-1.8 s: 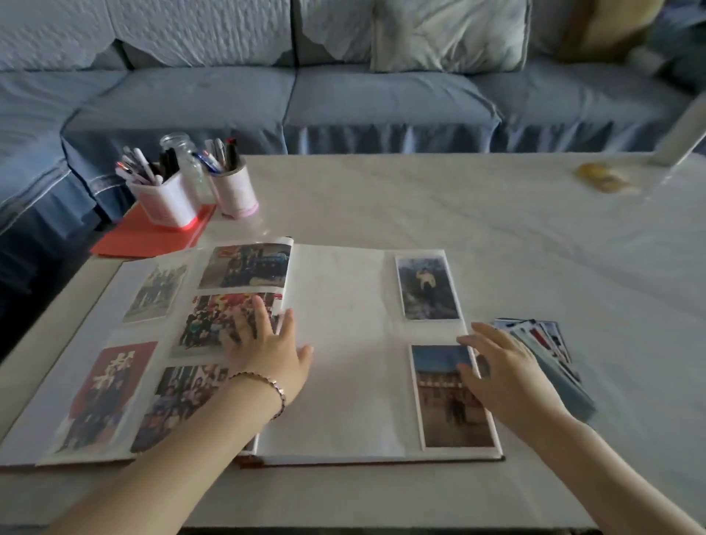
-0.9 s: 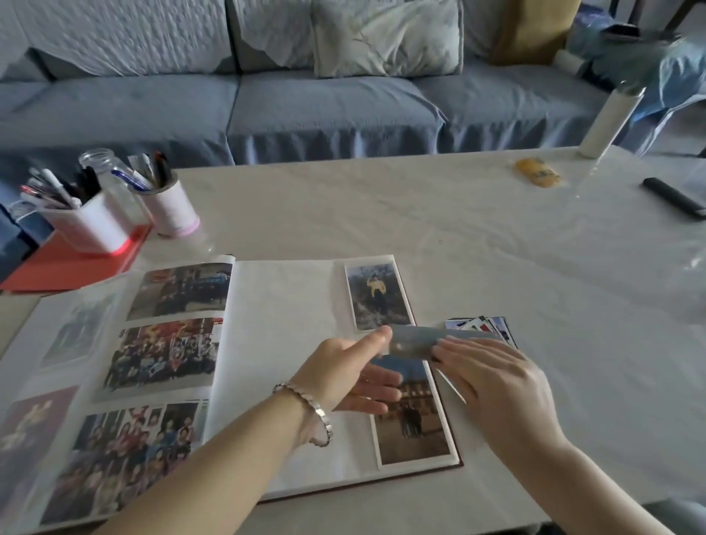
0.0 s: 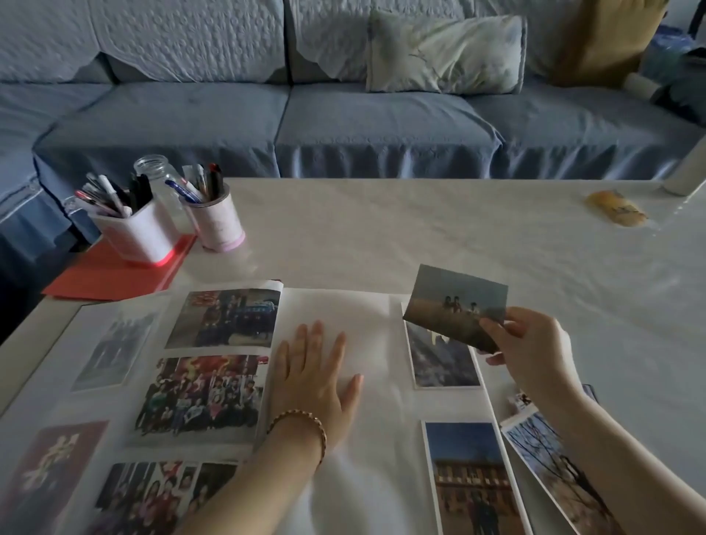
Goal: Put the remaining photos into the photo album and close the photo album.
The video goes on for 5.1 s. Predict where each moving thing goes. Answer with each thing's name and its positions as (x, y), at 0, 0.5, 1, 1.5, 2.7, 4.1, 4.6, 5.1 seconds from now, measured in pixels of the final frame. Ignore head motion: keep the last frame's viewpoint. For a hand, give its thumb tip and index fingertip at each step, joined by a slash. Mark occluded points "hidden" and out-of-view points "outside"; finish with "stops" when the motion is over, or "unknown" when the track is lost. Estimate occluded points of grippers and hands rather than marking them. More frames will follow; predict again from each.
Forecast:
photo of people in a grassy field: (455, 308) (440, 307) (431, 318) (411, 331) (329, 323) stops
left hand: (358, 370)/(338, 326) (352, 379)/(333, 357) (351, 376)/(333, 352) (350, 368)/(331, 351) (294, 363)/(280, 311) (289, 358)/(291, 324) (361, 430)/(356, 382) (362, 432)/(360, 386)
right hand: (482, 318)/(479, 315) (468, 317)/(460, 319) (462, 332)/(469, 353) (440, 345)/(439, 347) (377, 319)/(374, 326) (420, 354)/(413, 336) (543, 486)/(561, 484) (575, 513)/(570, 502)

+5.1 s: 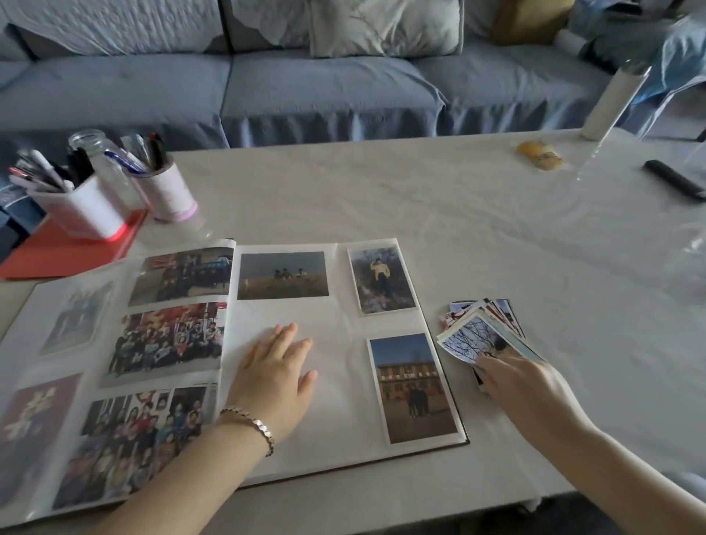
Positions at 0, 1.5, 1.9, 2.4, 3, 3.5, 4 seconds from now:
photo of people by a bare tree: (488, 352) (559, 338) (578, 353) (552, 354) (588, 339) (538, 339) (531, 328)
photo of a blue tiered building: hidden (504, 357) (507, 354) (515, 366) (561, 284) (521, 281) (523, 264)
photo of a couple in red and blue: hidden hidden hidden hidden (502, 365) (490, 345) (475, 303)
left hand: (317, 355)/(314, 320) (474, 367)/(489, 328) (443, 378)/(471, 366) (471, 361)/(475, 361) (485, 356)/(450, 306) (488, 306)/(483, 302) (443, 344)/(387, 297)
right hand: (497, 397)/(492, 388) (593, 319)/(567, 306) (603, 339)/(575, 331) (534, 328)/(532, 333) (588, 312)/(582, 311) (539, 312)/(535, 320) (542, 302)/(538, 305)

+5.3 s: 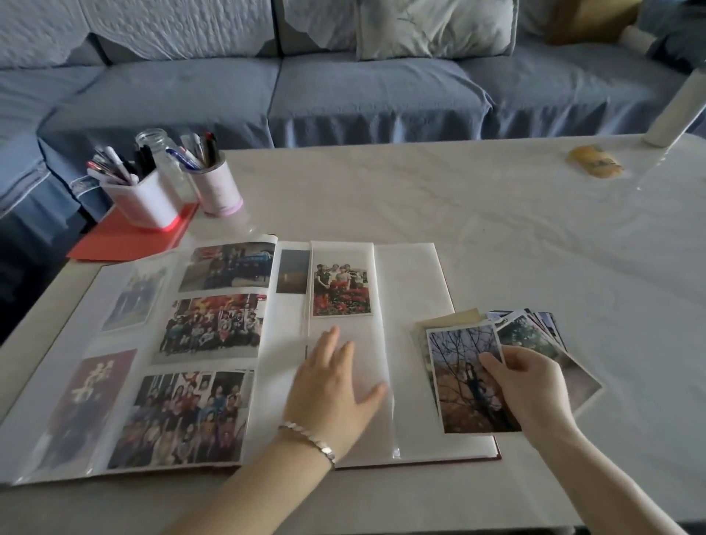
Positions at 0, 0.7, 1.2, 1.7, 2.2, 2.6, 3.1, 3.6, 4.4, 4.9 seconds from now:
photo of people by a bare tree: (472, 377) (435, 366) (401, 395) (393, 400) (347, 390) (341, 395) (338, 396) (342, 395) (332, 405) (332, 405)
photo of a blue tiered building: (447, 320) (460, 405) (423, 364) (423, 364) (423, 364) (423, 364) (423, 364) (423, 364) (454, 363) (394, 307)
photo of a couple in red and blue: (424, 347) (403, 336) (401, 338) (401, 338) (401, 338) (401, 338) (401, 338) (401, 338) (419, 352) (358, 302)
left hand: (386, 370)/(351, 323) (360, 379)/(345, 325) (375, 387)/(348, 329) (336, 380)/(328, 361) (321, 369)/(321, 346) (311, 372)/(316, 336) (309, 376)/(315, 335) (308, 357)/(286, 322) (387, 351)/(389, 327) (364, 293)/(360, 321)
right hand: (480, 350)/(477, 349) (463, 352)/(467, 358) (419, 371)/(429, 376) (407, 379)/(412, 395) (378, 367)/(370, 370) (359, 373)/(364, 378) (356, 379)/(356, 383) (368, 376)/(364, 380) (470, 356)/(469, 352) (413, 315)/(414, 312)

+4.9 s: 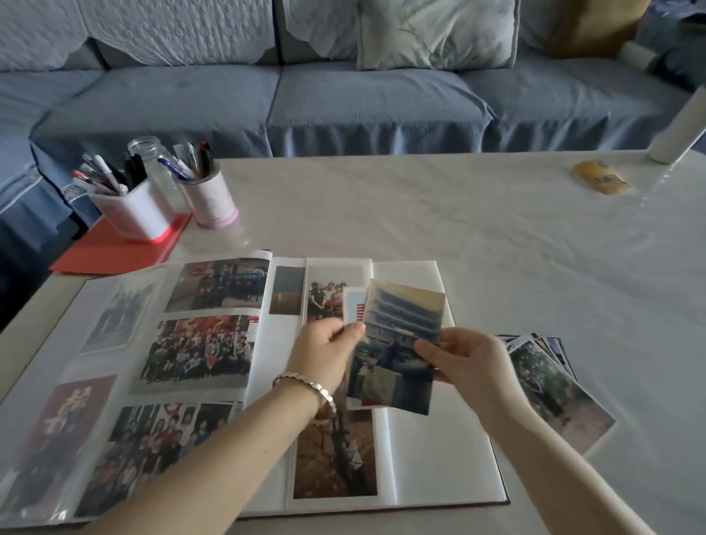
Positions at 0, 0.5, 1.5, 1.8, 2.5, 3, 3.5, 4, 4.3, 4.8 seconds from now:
photo of a blue tiered building: (396, 346) (370, 294) (345, 276) (345, 273) (358, 286) (366, 286) (369, 285) (376, 287) (403, 294) (411, 300)
photo of a couple in red and blue: (355, 331) (324, 361) (303, 340) stops
left hand: (362, 317)/(357, 348) (356, 297)/(333, 277) (326, 284)/(324, 306) (323, 273)/(314, 290) (337, 279)/(329, 286) (349, 282)/(331, 293) (354, 275)/(338, 292) (362, 278)/(351, 295) (377, 289)/(374, 308) (381, 293)/(368, 306)
right hand: (414, 342)/(416, 339) (396, 291)/(391, 291) (385, 311)/(408, 270) (393, 310)/(408, 270) (391, 311)/(408, 271) (394, 310)/(408, 272) (400, 310)/(407, 274) (405, 309)/(406, 274) (428, 302)/(423, 276) (443, 299)/(437, 279)

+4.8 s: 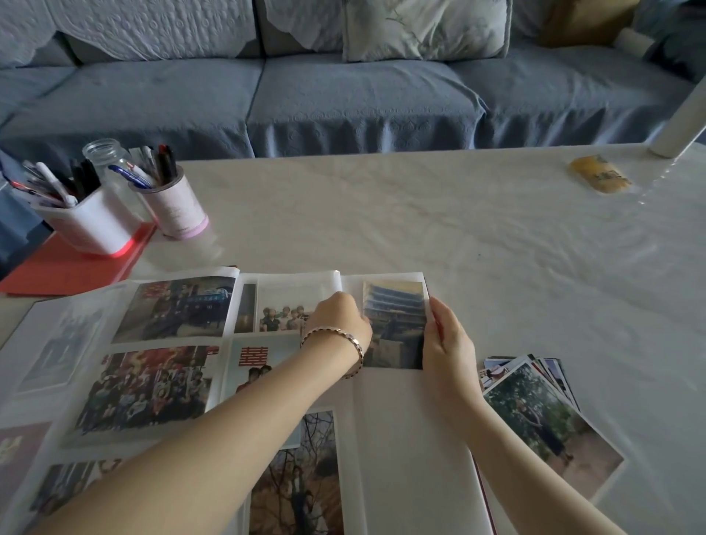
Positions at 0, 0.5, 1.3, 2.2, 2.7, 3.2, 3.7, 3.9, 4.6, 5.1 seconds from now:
photo of a couple in red and blue: (259, 367) (259, 367) (278, 388) (373, 405) (340, 399) (315, 387) (334, 415) (350, 438) (361, 477) (378, 479)
left hand: (363, 313)/(349, 327) (370, 333)/(369, 331) (307, 429)/(281, 343) (364, 380)/(352, 371) (327, 372)/(325, 403) (302, 367)/(300, 374) (334, 392)/(314, 413) (346, 412)/(330, 422) (360, 458)/(322, 476) (351, 424)/(333, 456)
right hand: (431, 319)/(425, 295) (437, 326)/(426, 297) (400, 374)/(395, 344) (437, 428)/(421, 435) outside/(303, 519) (375, 479)/(432, 395) (388, 470)/(427, 395) (387, 476)/(427, 397) (404, 492)/(426, 399) (424, 467)/(425, 419)

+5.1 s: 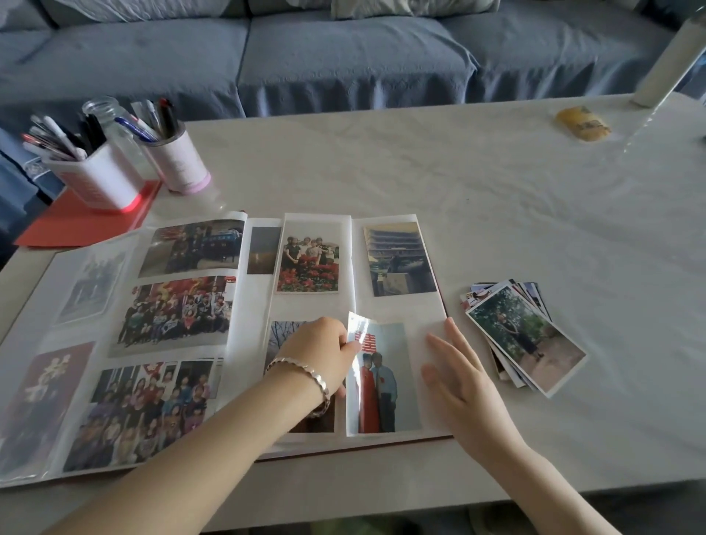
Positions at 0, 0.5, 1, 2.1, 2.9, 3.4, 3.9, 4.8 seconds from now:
photo of a couple in red and blue: (382, 376) (398, 373) (420, 375) (426, 375) (432, 375) (414, 326) hidden hidden
left hand: (357, 333)/(343, 356) (378, 330)/(363, 348) (387, 351)/(388, 354) (390, 364)/(397, 357) (439, 421)/(433, 350) (398, 377)/(403, 354) (356, 352)/(353, 308) (367, 299)/(341, 253)
right hand: (420, 363)/(420, 329) (425, 362)/(424, 330) (432, 360)/(435, 320) (453, 369)/(444, 341) (481, 368)/(468, 343) (458, 337)/(442, 335) (409, 330)/(408, 305) (495, 330)/(523, 283)

